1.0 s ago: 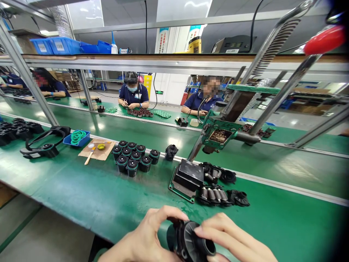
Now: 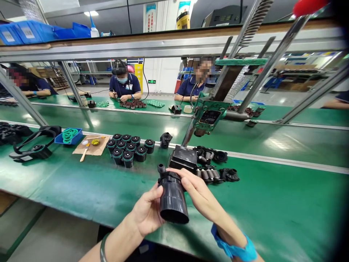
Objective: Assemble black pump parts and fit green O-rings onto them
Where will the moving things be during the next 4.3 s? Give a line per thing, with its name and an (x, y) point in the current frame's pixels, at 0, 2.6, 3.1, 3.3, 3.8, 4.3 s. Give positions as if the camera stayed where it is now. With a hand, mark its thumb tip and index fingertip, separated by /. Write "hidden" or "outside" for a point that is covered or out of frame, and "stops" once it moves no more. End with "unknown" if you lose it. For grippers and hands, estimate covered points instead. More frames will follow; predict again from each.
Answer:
black pump body: (173, 199) (188, 167) (177, 202) (179, 204) (179, 208) (181, 209)
black pump cover with spout: (169, 177) (190, 168) (181, 202) (183, 205) (181, 208) (183, 209)
left hand: (163, 188)/(168, 183) (187, 183)/(183, 154) (181, 214)/(183, 198) (184, 220)/(186, 196) (179, 216)/(182, 199) (181, 219)/(183, 203)
right hand: (179, 179)/(165, 172) (299, 85)/(289, 69) (172, 193)/(167, 190) (181, 236)/(171, 188) (169, 219)/(173, 197) (174, 221)/(175, 202)

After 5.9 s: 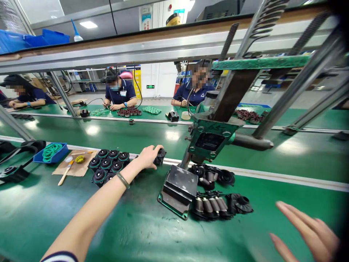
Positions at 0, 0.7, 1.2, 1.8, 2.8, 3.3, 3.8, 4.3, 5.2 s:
black pump body: hidden hidden hidden hidden outside outside outside (173, 261) (154, 245)
black pump cover with spout: hidden hidden hidden hidden outside outside outside outside (167, 249)
black pump with cover: (160, 156) (156, 161) (152, 213) (177, 179) (184, 172) stops
left hand: (155, 169)/(162, 149) (156, 171)/(156, 152) (152, 223)/(153, 193) (176, 191)/(183, 165) (193, 183)/(184, 160) (183, 211)/(171, 180) outside/(207, 254) outside/(183, 235) outside/(162, 224)

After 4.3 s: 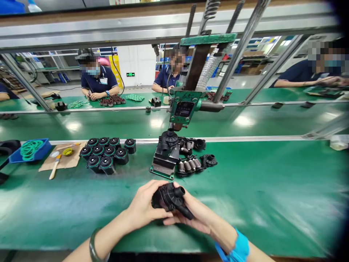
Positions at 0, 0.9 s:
black pump body: (165, 199) (150, 198)
black pump cover with spout: (174, 198) (160, 189)
left hand: (175, 217)/(170, 184) (159, 217)/(155, 185)
right hand: (174, 181)/(160, 194) (171, 180)/(168, 178)

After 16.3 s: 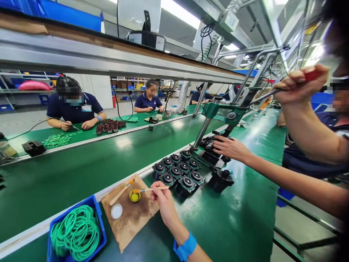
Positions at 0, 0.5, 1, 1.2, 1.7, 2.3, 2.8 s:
wooden-handled brush: (154, 189) (151, 191) (150, 192) (148, 194) (139, 235) outside outside
right hand: (153, 185)/(152, 189) (148, 188)/(148, 192) (149, 189)/(150, 191) (147, 191)/(149, 191) (139, 230)/(139, 227) outside outside

